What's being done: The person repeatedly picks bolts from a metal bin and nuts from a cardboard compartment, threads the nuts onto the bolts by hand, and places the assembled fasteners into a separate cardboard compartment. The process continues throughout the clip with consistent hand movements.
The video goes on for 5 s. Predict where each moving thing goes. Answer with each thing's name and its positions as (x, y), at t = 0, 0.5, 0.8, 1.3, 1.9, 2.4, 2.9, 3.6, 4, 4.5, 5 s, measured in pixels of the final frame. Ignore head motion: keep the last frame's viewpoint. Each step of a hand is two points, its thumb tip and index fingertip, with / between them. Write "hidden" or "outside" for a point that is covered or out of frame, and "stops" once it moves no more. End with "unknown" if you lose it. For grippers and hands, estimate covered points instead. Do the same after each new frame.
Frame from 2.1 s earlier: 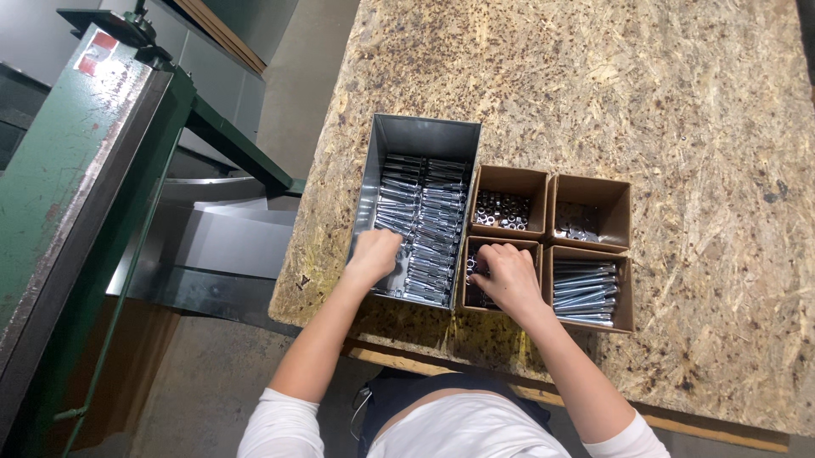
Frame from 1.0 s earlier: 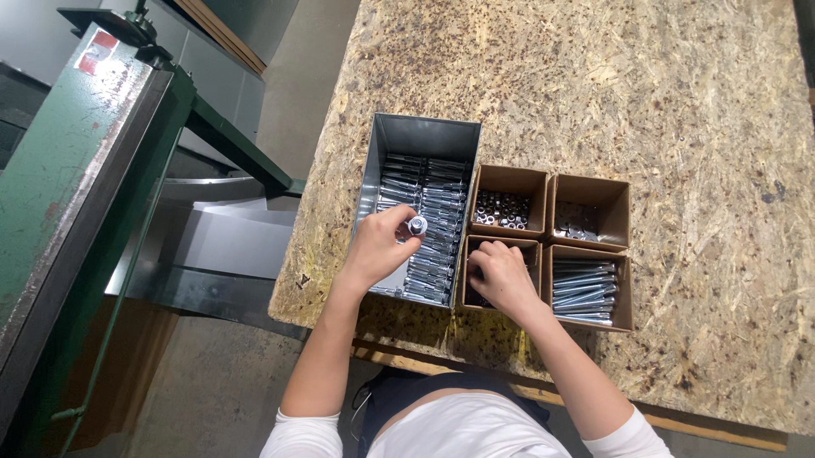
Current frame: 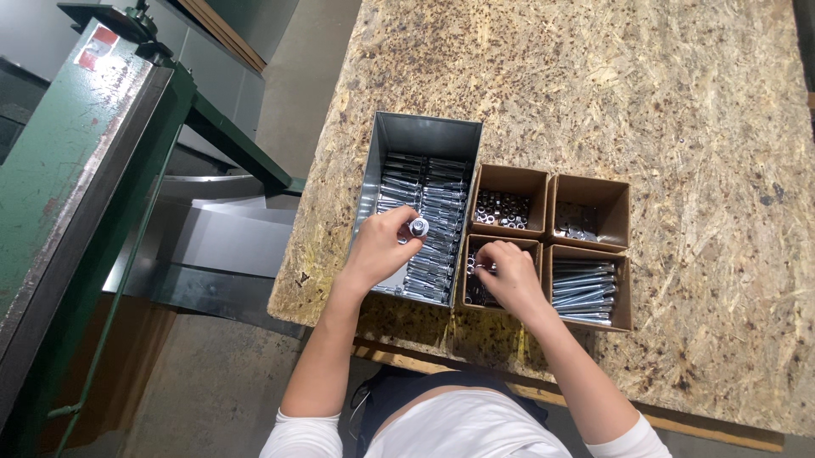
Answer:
silver anchor bolt: (416, 228) (497, 240) (531, 238) (564, 221) (561, 218) (585, 210) (628, 228) (549, 241) (610, 237) (591, 274) (581, 285)
left hand: (418, 240)/(419, 225) (497, 243)/(506, 221) (513, 230)/(520, 224) (548, 205)/(558, 201) (554, 195)/(551, 191) (526, 173)/(513, 189) (521, 191)/(504, 198) (532, 223)/(532, 220) (487, 276)/(486, 269) (473, 280)/(481, 274) (470, 279)/(484, 271)
right hand: (477, 274)/(479, 265) (491, 260)/(481, 254) (531, 247)/(520, 239) (564, 224)/(555, 217) (564, 224)/(554, 218) (577, 226)/(585, 217) (626, 234)/(638, 225) (567, 241)/(546, 235) (636, 248)/(614, 238) (610, 292)/(605, 274) (602, 313)/(599, 296)

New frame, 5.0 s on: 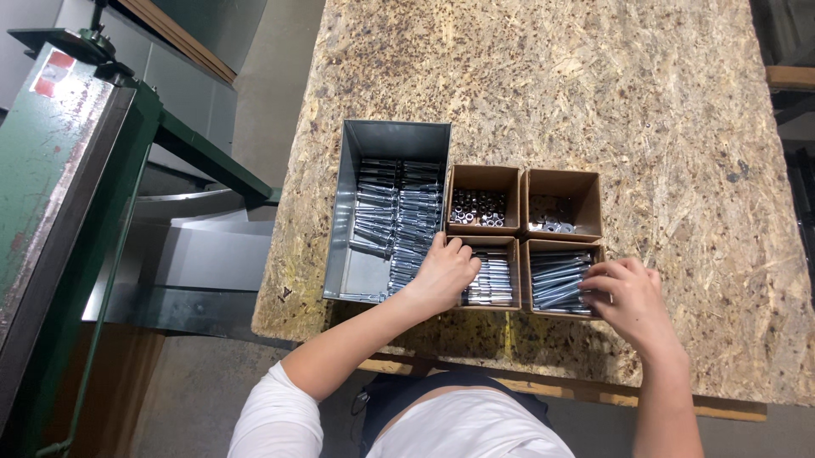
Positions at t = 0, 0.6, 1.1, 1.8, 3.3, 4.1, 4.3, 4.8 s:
silver anchor bolt: hidden hidden hidden (478, 237) (524, 212) (513, 219) (511, 217) (519, 220)
left hand: (451, 280)/(464, 270) (368, 242)/(373, 246) (382, 230)/(384, 226) (487, 247)/(489, 227) (491, 177)/(483, 240) (493, 195)/(485, 204) (500, 207)/(501, 201) (499, 193)/(487, 203)
right hand: (582, 303)/(578, 285) (565, 266)/(562, 263) (568, 259)/(563, 254) (590, 300)/(586, 304) (527, 221)/(522, 206) (520, 225)/(512, 213) stops

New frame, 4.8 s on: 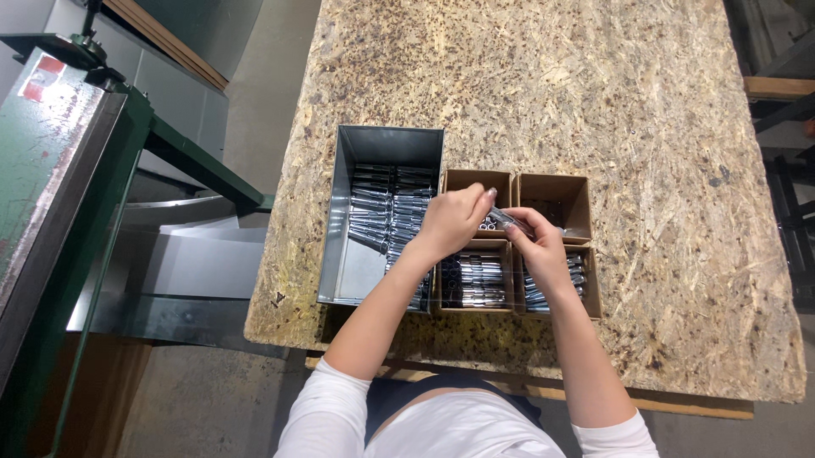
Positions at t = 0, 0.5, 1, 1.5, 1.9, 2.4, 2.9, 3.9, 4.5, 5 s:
silver anchor bolt: (509, 221) (566, 206) (562, 207) (622, 212) (584, 216) (559, 228) (553, 236) (561, 238) (562, 249) (557, 300)
left hand: (490, 195)/(478, 205) (484, 211)/(479, 209) (554, 210)/(561, 187) (556, 218)/(554, 198) (573, 196)/(582, 183) (479, 222)/(475, 215) (454, 288)/(455, 287) (451, 285)/(459, 286) (450, 290)/(457, 290) (458, 275)/(457, 276)
right hand: (506, 225)/(503, 210) (562, 213)/(568, 197) (566, 210)/(562, 200) (630, 221)/(627, 213) (589, 219)/(585, 210) (577, 227)/(561, 231) (571, 233)/(556, 238) (576, 237)/(563, 241) (573, 265)/(568, 247) (578, 306)/(566, 300)

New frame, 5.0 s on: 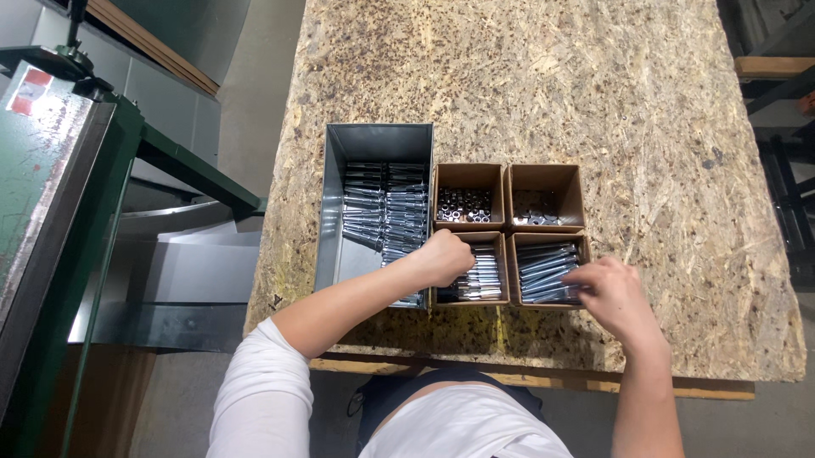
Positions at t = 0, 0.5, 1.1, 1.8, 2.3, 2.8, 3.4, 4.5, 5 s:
silver anchor bolt: hidden hidden hidden hidden hidden (367, 216) (416, 240) (489, 219) (490, 215)
left hand: (455, 268)/(454, 270) (434, 231)/(440, 220) (384, 246)/(370, 238) (376, 242)/(373, 242) (368, 235)/(366, 231) (374, 220)/(372, 210) (417, 245)/(424, 228) (458, 202)/(472, 203) (479, 200)/(479, 197)
right hand: (575, 294)/(564, 289) (458, 297)/(467, 289) (447, 299)/(462, 282) (454, 274)/(464, 270) (458, 298)/(461, 279) (456, 278)/(459, 265) (432, 270)/(429, 224) (490, 224)/(485, 214) (488, 220)/(480, 211)

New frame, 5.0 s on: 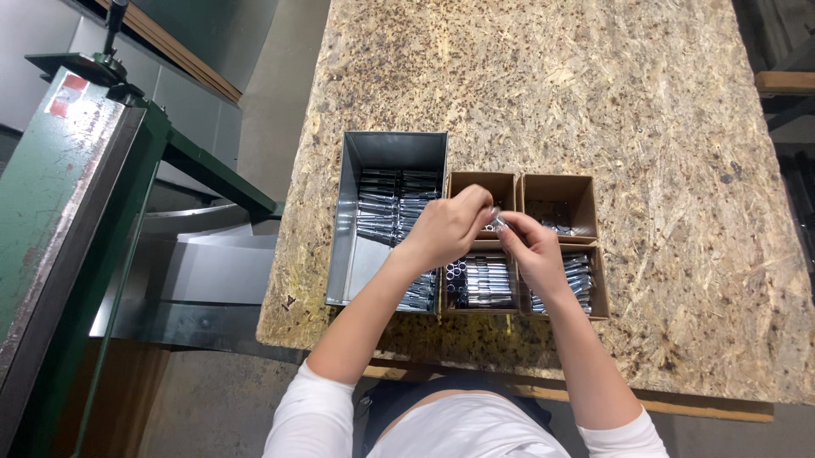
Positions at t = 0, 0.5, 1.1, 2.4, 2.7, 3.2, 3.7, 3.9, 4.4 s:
silver anchor bolt: (500, 224) (525, 209) (534, 212) (567, 217) (575, 213) (509, 235) (455, 228) (456, 254) (458, 249)
metal anchor sleeve: hidden hidden hidden hidden hidden (513, 237) (490, 249) (472, 270) hidden
left hand: (490, 209)/(490, 206) (514, 189)/(500, 213) (518, 182)/(507, 195) (463, 184)/(464, 189) (457, 186)/(459, 191) (501, 239)/(509, 223) (458, 234)/(459, 219) (448, 268)/(453, 259) (464, 292)/(461, 280)
right hand: (499, 229)/(490, 220) (523, 216)/(527, 203) (527, 210)/(529, 202) (562, 220)/(564, 216) (567, 215)/(575, 214) (520, 237)/(512, 224) (485, 290)/(490, 252) (463, 306)/(468, 258) (467, 296)/(469, 252)

